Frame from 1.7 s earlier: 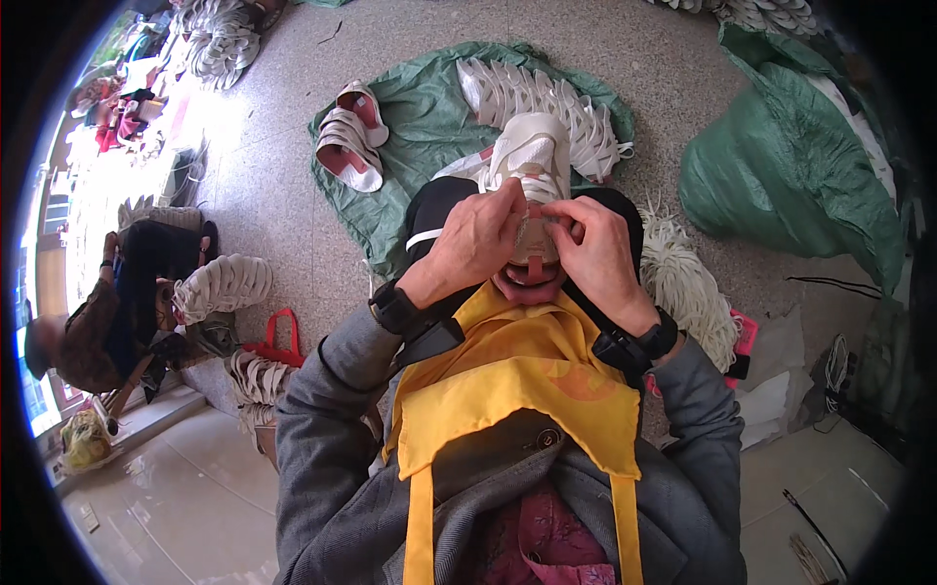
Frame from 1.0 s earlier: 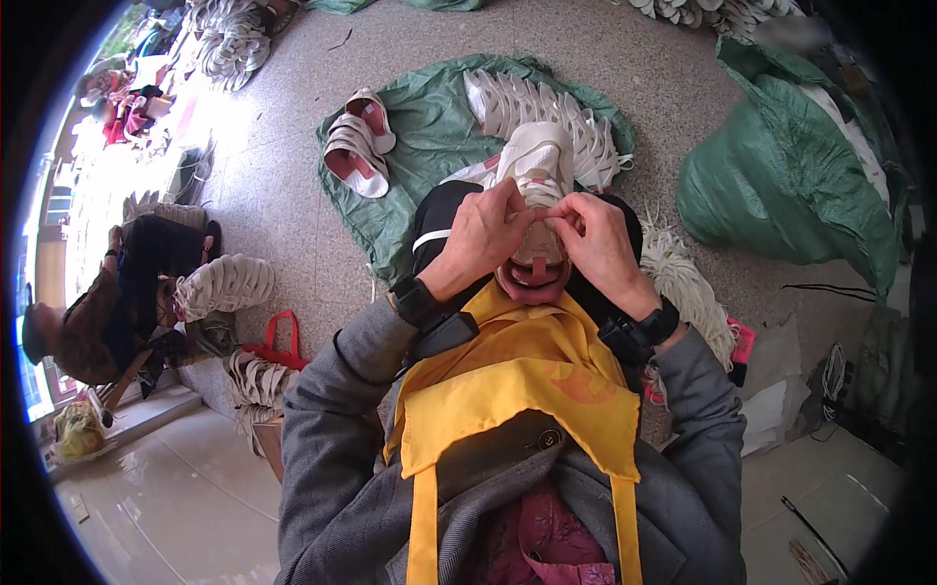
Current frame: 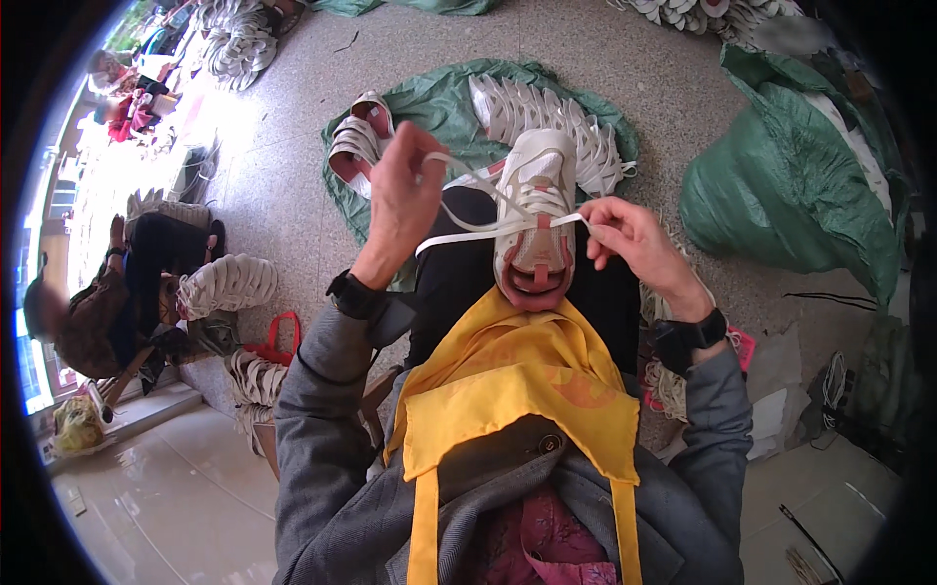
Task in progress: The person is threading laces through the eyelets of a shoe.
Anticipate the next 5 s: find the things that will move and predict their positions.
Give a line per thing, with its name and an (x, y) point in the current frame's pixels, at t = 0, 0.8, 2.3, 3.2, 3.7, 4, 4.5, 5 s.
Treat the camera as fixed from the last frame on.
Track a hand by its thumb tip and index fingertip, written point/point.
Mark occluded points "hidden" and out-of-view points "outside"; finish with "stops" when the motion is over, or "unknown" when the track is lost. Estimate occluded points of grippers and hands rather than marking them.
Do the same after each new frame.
white shoelace: (524, 216) (554, 219) (545, 210) (541, 211) stops
left hand: (438, 156)/(430, 153) (515, 224)/(508, 208) (435, 214)/(425, 213) (300, 228)/(289, 232) (279, 235)/(268, 239) (269, 238)/(260, 241) (261, 233)/(256, 235) (290, 198)/(288, 200)
right hand: (591, 226)/(586, 229) (784, 250)/(778, 241) (665, 236)/(663, 230) (724, 251)/(719, 246) (736, 256)/(731, 247) (741, 260)/(736, 250) (736, 262)/(736, 265) (745, 223)/(734, 217)

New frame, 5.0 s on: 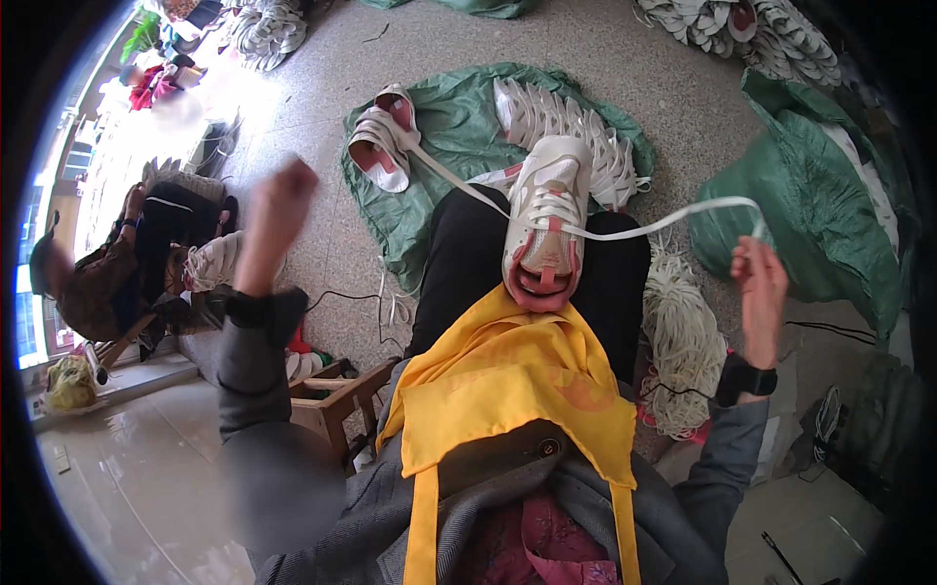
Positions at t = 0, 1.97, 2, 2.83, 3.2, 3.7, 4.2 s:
white shoelace: (552, 218) (553, 212) (553, 211) (554, 208) (544, 205) (536, 201) (557, 212)
left hand: (311, 178)/(308, 179) (518, 228)/(513, 221) (516, 229)/(511, 221) (514, 225)/(506, 219) (506, 221)/(496, 217) (499, 219)/(492, 216) (522, 227)/(512, 221)
right hand: (752, 246)/(743, 239) (591, 232)/(593, 229) (590, 232)/(592, 229) (579, 232)/(584, 227) (567, 227)/(573, 219) (556, 243)/(555, 228) (590, 238)/(597, 229)

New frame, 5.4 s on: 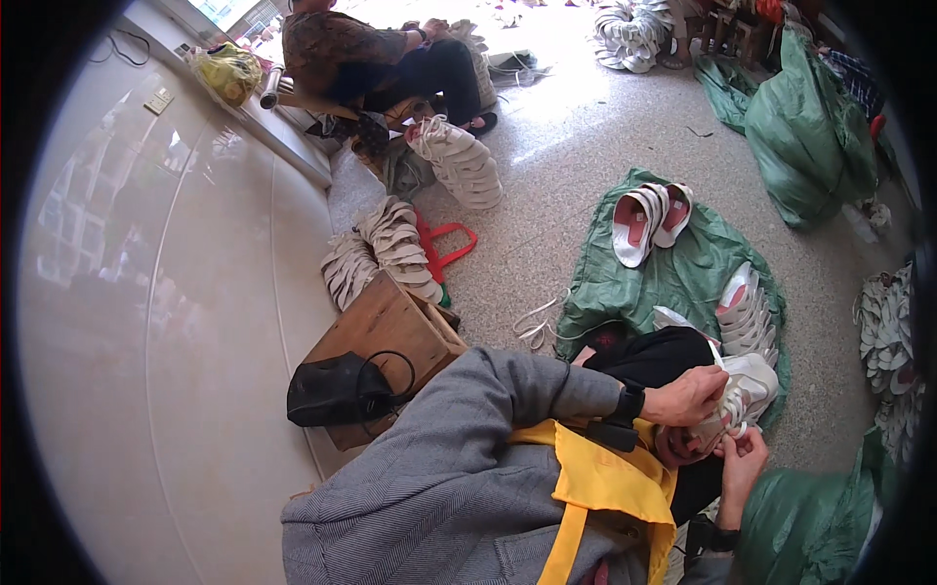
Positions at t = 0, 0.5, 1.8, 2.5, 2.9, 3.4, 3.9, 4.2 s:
left hand: (712, 405)/(712, 394) (709, 410)/(707, 397) (686, 438)/(706, 418) (691, 427)/(710, 408) (692, 424)/(711, 401) (699, 416)/(705, 400) (696, 413)/(705, 399) (699, 403)/(706, 396)
right hand: (727, 436)/(732, 436) (728, 447)/(733, 447) (715, 463)/(725, 453) (719, 449)/(721, 440) (722, 435)/(725, 434) (702, 442)/(705, 442) (705, 413)/(709, 412) (705, 406)/(706, 408)

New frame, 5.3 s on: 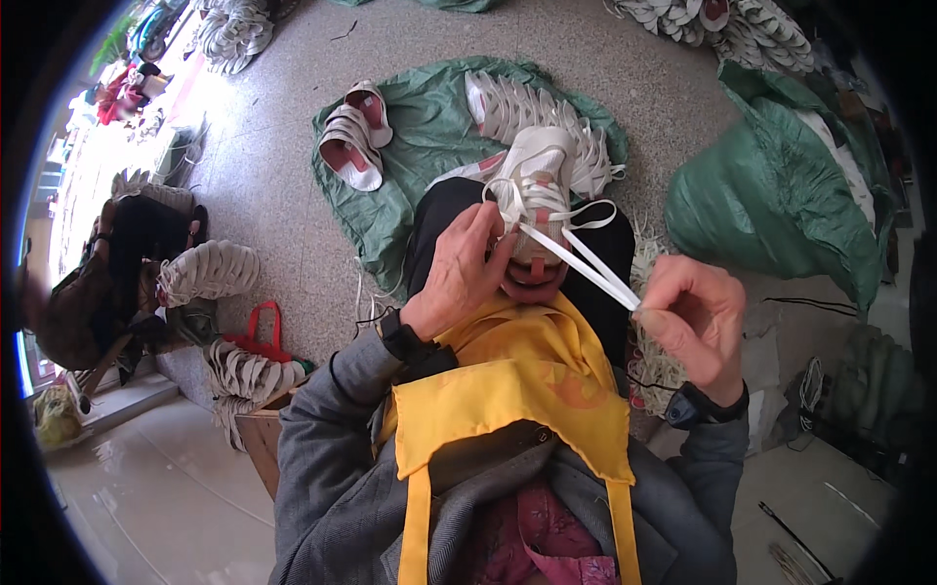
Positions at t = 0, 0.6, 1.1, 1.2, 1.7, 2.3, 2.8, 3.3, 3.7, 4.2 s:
left hand: (510, 237)/(496, 230) (535, 260)/(530, 251) (562, 287)/(561, 267) (564, 294)/(565, 275) (493, 277)/(495, 269) (496, 252)/(477, 258) (500, 225)/(482, 202) (486, 230)/(482, 223) stops
right hand: (642, 314)/(654, 317) (632, 319)/(641, 320) (625, 310)/(630, 311) (619, 317)/(623, 317) (673, 263)/(666, 284) (671, 281)/(673, 296) (696, 289)/(695, 305) (700, 292)/(697, 303) (708, 284)/(707, 301) (717, 287)/(715, 304)

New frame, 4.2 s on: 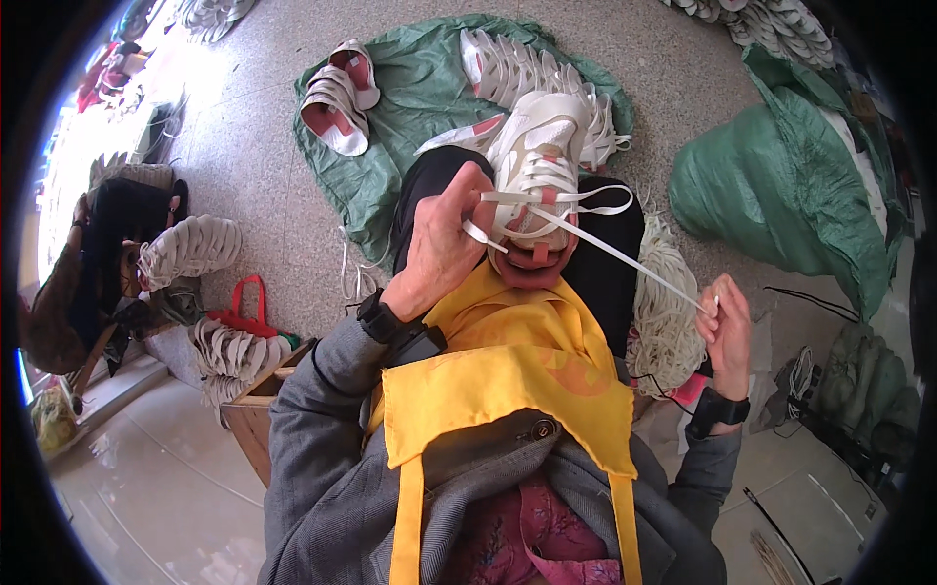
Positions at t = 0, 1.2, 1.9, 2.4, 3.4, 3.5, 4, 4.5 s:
left hand: (483, 199)/(483, 195) (494, 196)/(480, 192) (481, 178)/(470, 185) (483, 207)/(460, 190) (449, 217)/(432, 215) (425, 220)/(408, 217) (401, 228)/(384, 224) (439, 224)/(429, 207)
right hand: (725, 281)/(722, 299) (618, 239)/(618, 237) (572, 203)/(575, 215) (600, 184)/(607, 175) (560, 224)/(600, 215) (559, 223)/(598, 214) (566, 220)/(589, 200) (585, 238)/(590, 224)

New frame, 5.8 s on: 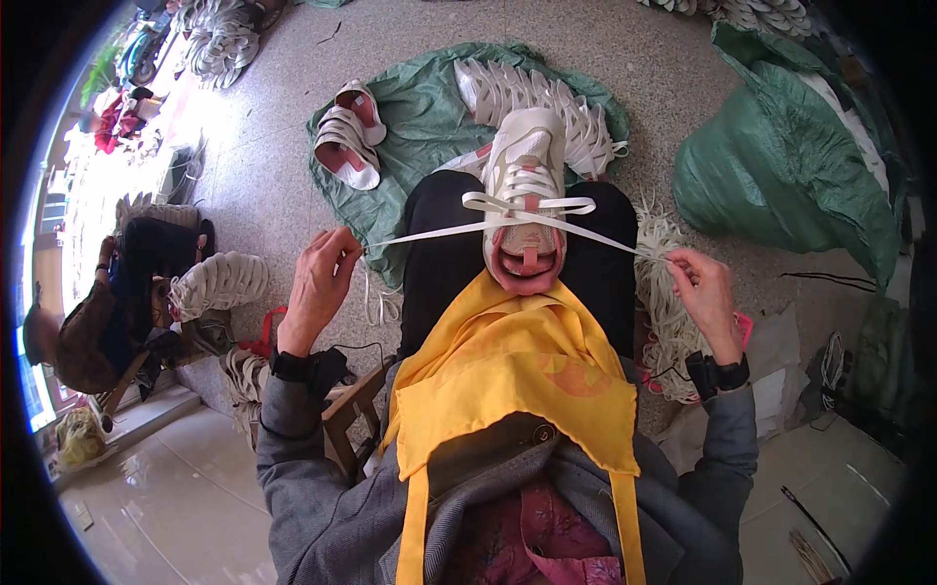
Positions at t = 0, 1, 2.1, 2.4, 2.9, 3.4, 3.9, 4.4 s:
white shoelace: (523, 211) (530, 203) (527, 203) (522, 200) (524, 195) (522, 198) (526, 188) (529, 186)
left hand: (358, 249)/(351, 247) (470, 257)/(458, 254) (473, 247)/(464, 247) (473, 244)/(463, 242) (471, 228)/(467, 220) (472, 240)/(463, 234) (488, 219)/(478, 222) (502, 228)/(499, 224)
right hand: (673, 266)/(673, 262) (580, 229)/(575, 220) (572, 226)/(578, 220) (564, 225)/(570, 219) (529, 243)/(543, 214) (570, 175)/(564, 155) (584, 226)/(584, 209) (562, 246)/(571, 223)

